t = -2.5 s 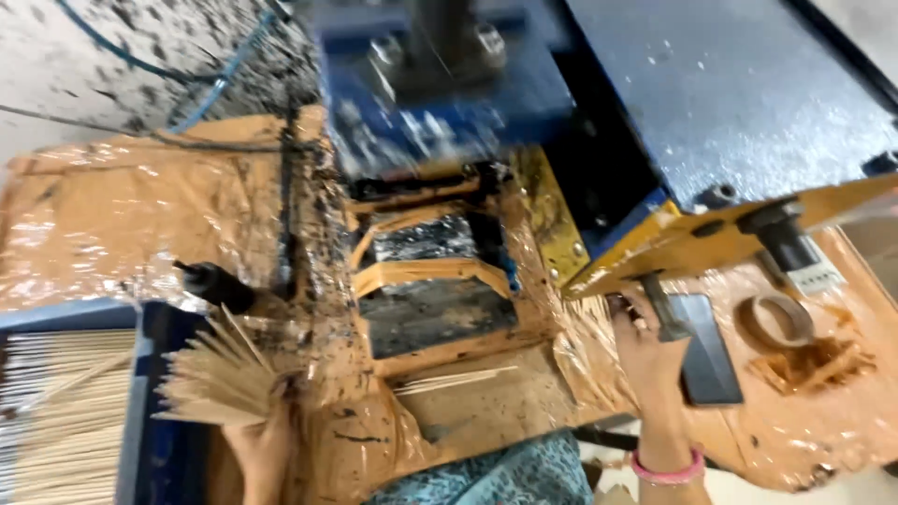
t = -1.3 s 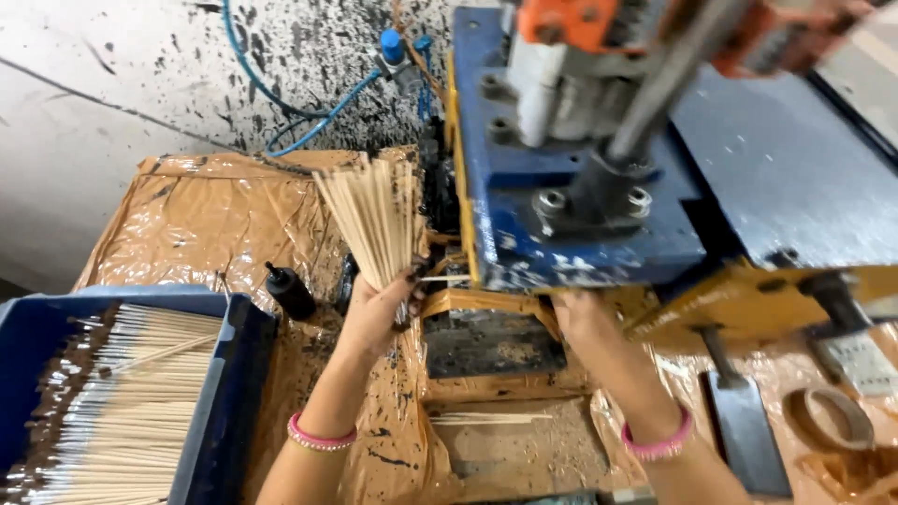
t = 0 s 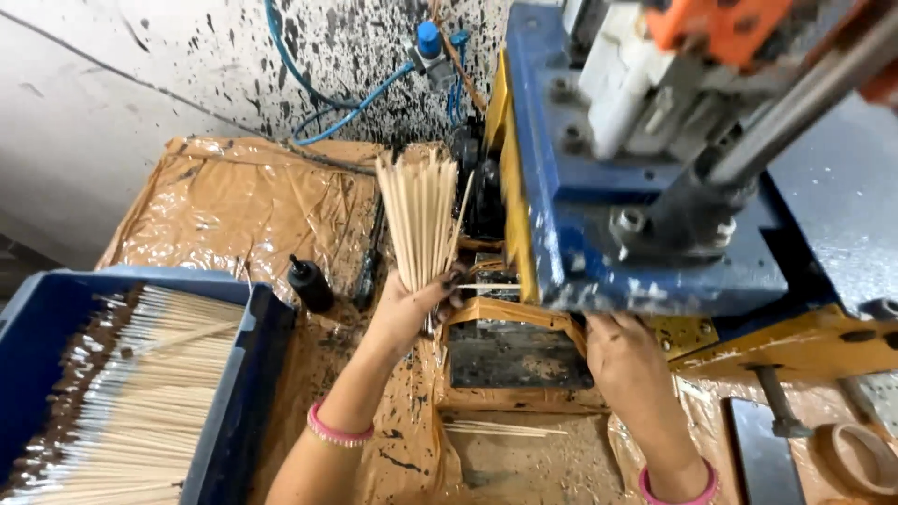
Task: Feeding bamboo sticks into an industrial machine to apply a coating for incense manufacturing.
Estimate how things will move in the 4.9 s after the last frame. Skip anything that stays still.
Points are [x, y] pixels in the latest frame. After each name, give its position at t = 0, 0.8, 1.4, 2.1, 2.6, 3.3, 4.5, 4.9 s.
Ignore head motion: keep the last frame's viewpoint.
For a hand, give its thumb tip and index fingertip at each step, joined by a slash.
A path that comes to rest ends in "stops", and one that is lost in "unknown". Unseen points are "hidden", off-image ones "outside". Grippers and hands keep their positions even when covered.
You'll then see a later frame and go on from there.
bundle of bamboo sticks: [421, 231] [357, 399] [409, 235] [339, 312] [405, 290] [416, 234] [410, 233] [394, 266]
bamboo stick: hidden hidden hidden hidden [518, 357] [505, 288] hidden hidden
left hand: [447, 282]/[459, 268] [384, 404]/[388, 390] [441, 282]/[447, 275] [383, 351]/[389, 343] [425, 347]/[432, 324] [449, 283]/[455, 276] [447, 279]/[451, 272] [425, 304]/[429, 305]
right hand: [594, 327]/[584, 303] [625, 410]/[625, 381] [591, 320]/[564, 290] [698, 400]/[700, 388] [594, 375]/[584, 361] [594, 313]/[584, 301] [591, 317]/[569, 286] [600, 325]/[595, 321]

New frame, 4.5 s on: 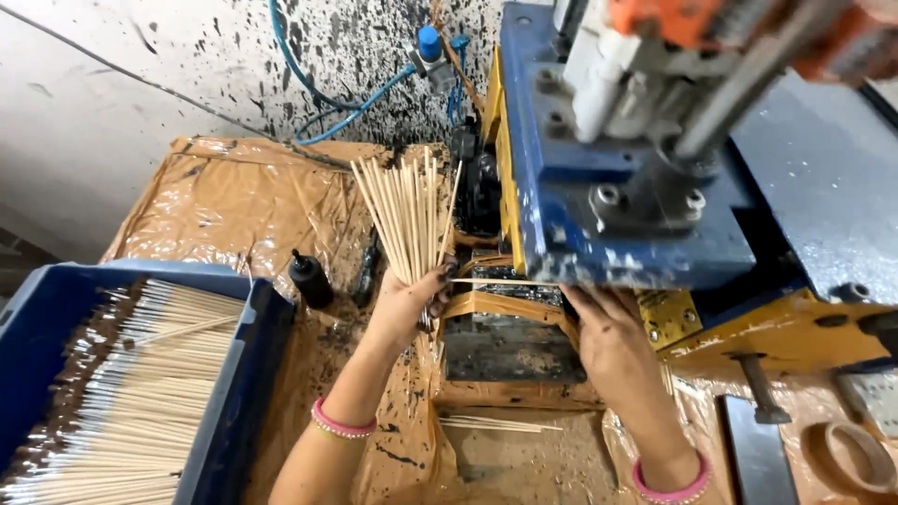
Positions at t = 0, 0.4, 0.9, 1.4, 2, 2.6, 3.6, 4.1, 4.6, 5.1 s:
bundle of bamboo sticks: [408, 231] [392, 264] [422, 434] [401, 213] [383, 262] [429, 315] [326, 291] [415, 308] [411, 221] [333, 296]
bamboo stick: hidden hidden [502, 402] [495, 275] [524, 311] hidden hidden hidden hidden hidden
bamboo stick: hidden hidden hidden hidden hidden hidden hidden [514, 370] [503, 282] [609, 326]
left hand: [445, 277]/[448, 270] [423, 303]/[427, 303] [420, 408]/[425, 404] [430, 273]/[437, 265] [415, 313]/[419, 312] [439, 363]/[439, 362] [378, 321]/[385, 329] [433, 362]/[442, 348] [442, 271]/[448, 263] [376, 328]/[378, 340]
right hand: [587, 316]/[565, 285] [596, 324]/[592, 321] [594, 424]/[603, 381] [572, 305]/[550, 275] [621, 344]/[599, 323] [588, 377]/[579, 361] [666, 382]/[670, 365] [596, 392]/[579, 372] [581, 313]/[567, 283] [676, 388]/[673, 367]

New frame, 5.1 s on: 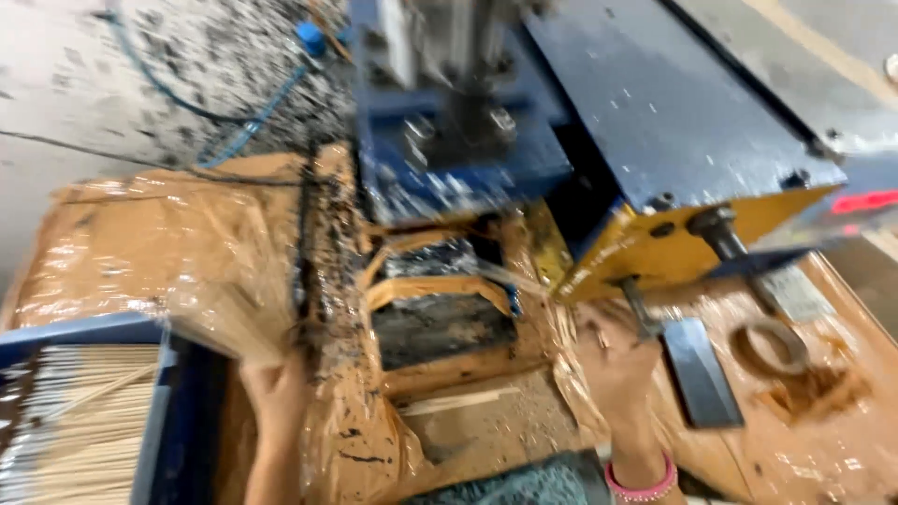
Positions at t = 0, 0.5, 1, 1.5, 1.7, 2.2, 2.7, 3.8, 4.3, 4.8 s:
bundle of bamboo sticks: [239, 323] [337, 316] [294, 238] [271, 365] [221, 437] [263, 277] [304, 234] [288, 229] [291, 218] [485, 378]
bamboo stick: hidden [446, 334] [403, 267] [467, 301] hidden hidden hidden hidden hidden hidden
bamboo stick: hidden hidden hidden hidden hidden [402, 299] [390, 270] hidden hidden hidden
bamboo stick: hidden hidden hidden hidden hidden hidden hidden [401, 270] [416, 245] hidden
left hand: [295, 344]/[301, 355] [356, 357]/[358, 343] [340, 275]/[352, 263] [298, 391]/[296, 378] [281, 430]/[287, 426] [327, 307]/[331, 299] [351, 268]/[361, 262] [338, 273]/[347, 271] [336, 269]/[341, 259] [426, 407]/[423, 396]
right hand: [585, 323]/[579, 303] [507, 335]/[497, 322] [487, 280]/[465, 256] [568, 322]/[557, 304] [592, 353]/[603, 318] [480, 297]/[458, 290] [504, 279]/[495, 270] [485, 269]/[453, 261] [516, 306]/[513, 295] unknown

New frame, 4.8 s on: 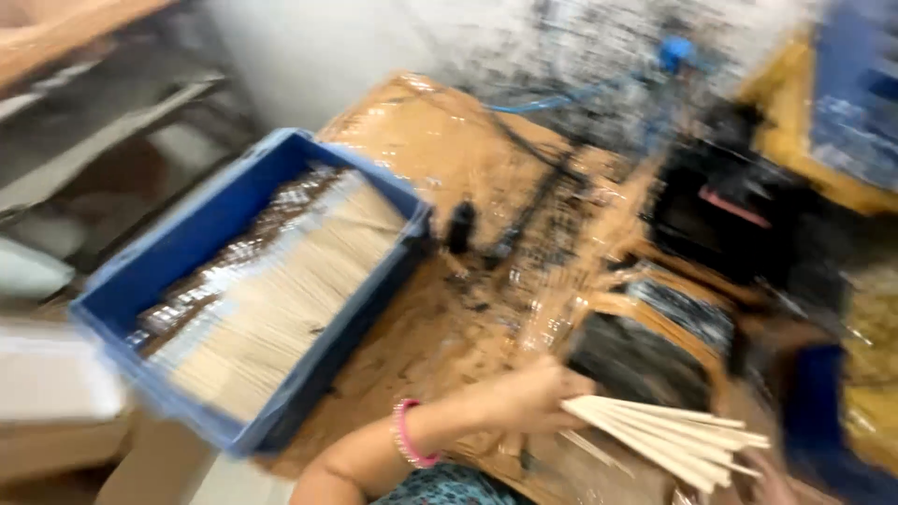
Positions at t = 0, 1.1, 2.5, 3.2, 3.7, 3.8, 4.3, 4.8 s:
bundle of bamboo sticks: [659, 435] [532, 215] [561, 199] [552, 429] [574, 183] [583, 182] [466, 235] [549, 284]
bamboo stick: hidden hidden hidden [624, 420] [652, 274] [648, 272] [739, 369] hidden
left hand: [580, 411]/[583, 400] [539, 266]/[538, 277] [567, 254]/[577, 257] [533, 405]/[543, 389] [579, 241]/[574, 245] [585, 243]/[578, 248] [491, 283]/[492, 291] [544, 330]/[545, 328]

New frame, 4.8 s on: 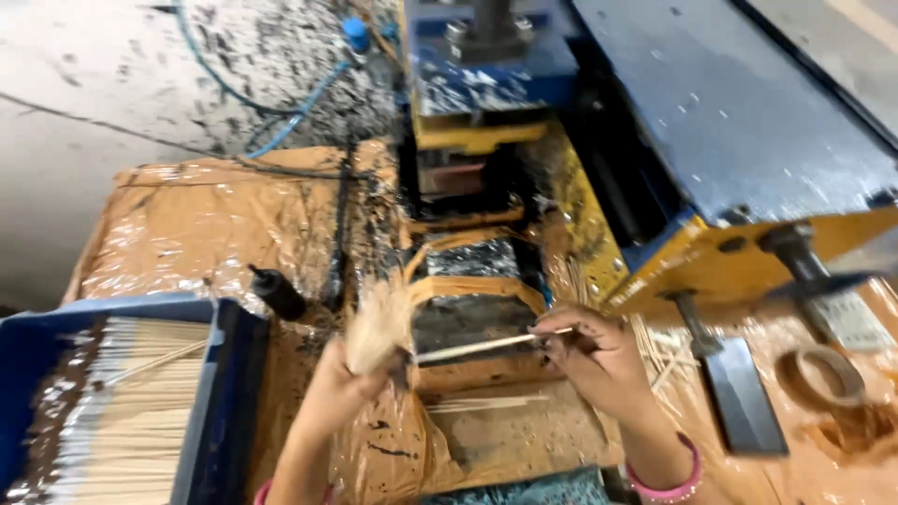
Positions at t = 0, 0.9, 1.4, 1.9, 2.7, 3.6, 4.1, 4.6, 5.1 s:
bundle of bamboo sticks: [379, 325] [359, 286] [396, 440] [333, 221] [255, 386] [347, 227] [304, 355] [404, 339] [337, 227]
bamboo stick: [480, 345] [458, 273] hidden hidden hidden hidden hidden hidden hidden
bamboo stick: hidden hidden [464, 384] [442, 262] hidden hidden hidden hidden hidden
bamboo stick: hidden hidden hidden hidden hidden hidden hidden [481, 346] [429, 268]
left hand: [399, 368]/[399, 366] [384, 319]/[390, 320] [390, 419]/[393, 411] [380, 267]/[381, 265] [335, 381]/[346, 394] [387, 268]/[389, 272] [325, 374]/[328, 364] [404, 376]/[409, 373] [381, 264]/[383, 272]
right hand: [545, 343]/[539, 329] [539, 284]/[526, 268] [568, 384]/[558, 355] [521, 277]/[495, 251] [641, 344]/[650, 327] [532, 287]/[520, 271] [621, 329]/[620, 315] [539, 346]/[530, 331] [534, 285]/[522, 277]

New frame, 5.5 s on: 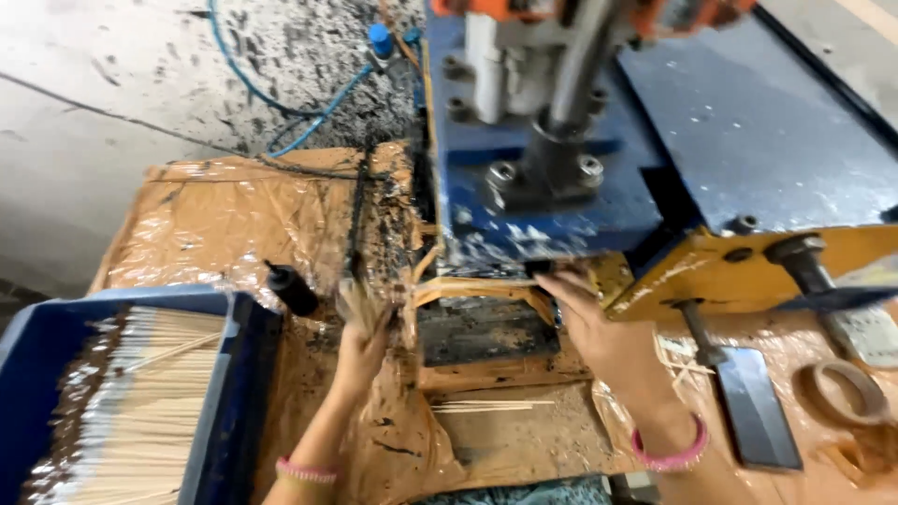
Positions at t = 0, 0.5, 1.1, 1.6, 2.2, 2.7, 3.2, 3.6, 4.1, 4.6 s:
bundle of bamboo sticks: [362, 309] [394, 450] [317, 229] [354, 329] [403, 365] [343, 222] [316, 349] [439, 434] [342, 215] [309, 255]
bamboo stick: hidden [467, 385] [423, 263] [479, 284] hidden hidden hidden hidden hidden hidden
bamboo stick: hidden hidden hidden hidden [474, 353] [428, 260] hidden hidden hidden hidden
bamboo stick: hidden hidden hidden hidden hidden hidden hidden [497, 379] [436, 257] [479, 266]
left hand: [383, 322]/[393, 314] [389, 406]/[391, 395] [371, 266]/[370, 267] [369, 331]/[375, 318] [401, 386]/[394, 377] [383, 260]/[386, 270] [333, 380]/[337, 361] [397, 402]/[408, 399] [377, 259]/[378, 274] [351, 301]/[361, 302]
right hand: [565, 295]/[551, 275] [532, 378]/[520, 346] [517, 267]/[496, 255] [576, 303]/[569, 286] [525, 353]/[511, 329] [533, 277]/[520, 264] [613, 305]/[612, 293] [540, 382]/[528, 344] [510, 265]/[482, 244] [567, 287]/[553, 267]

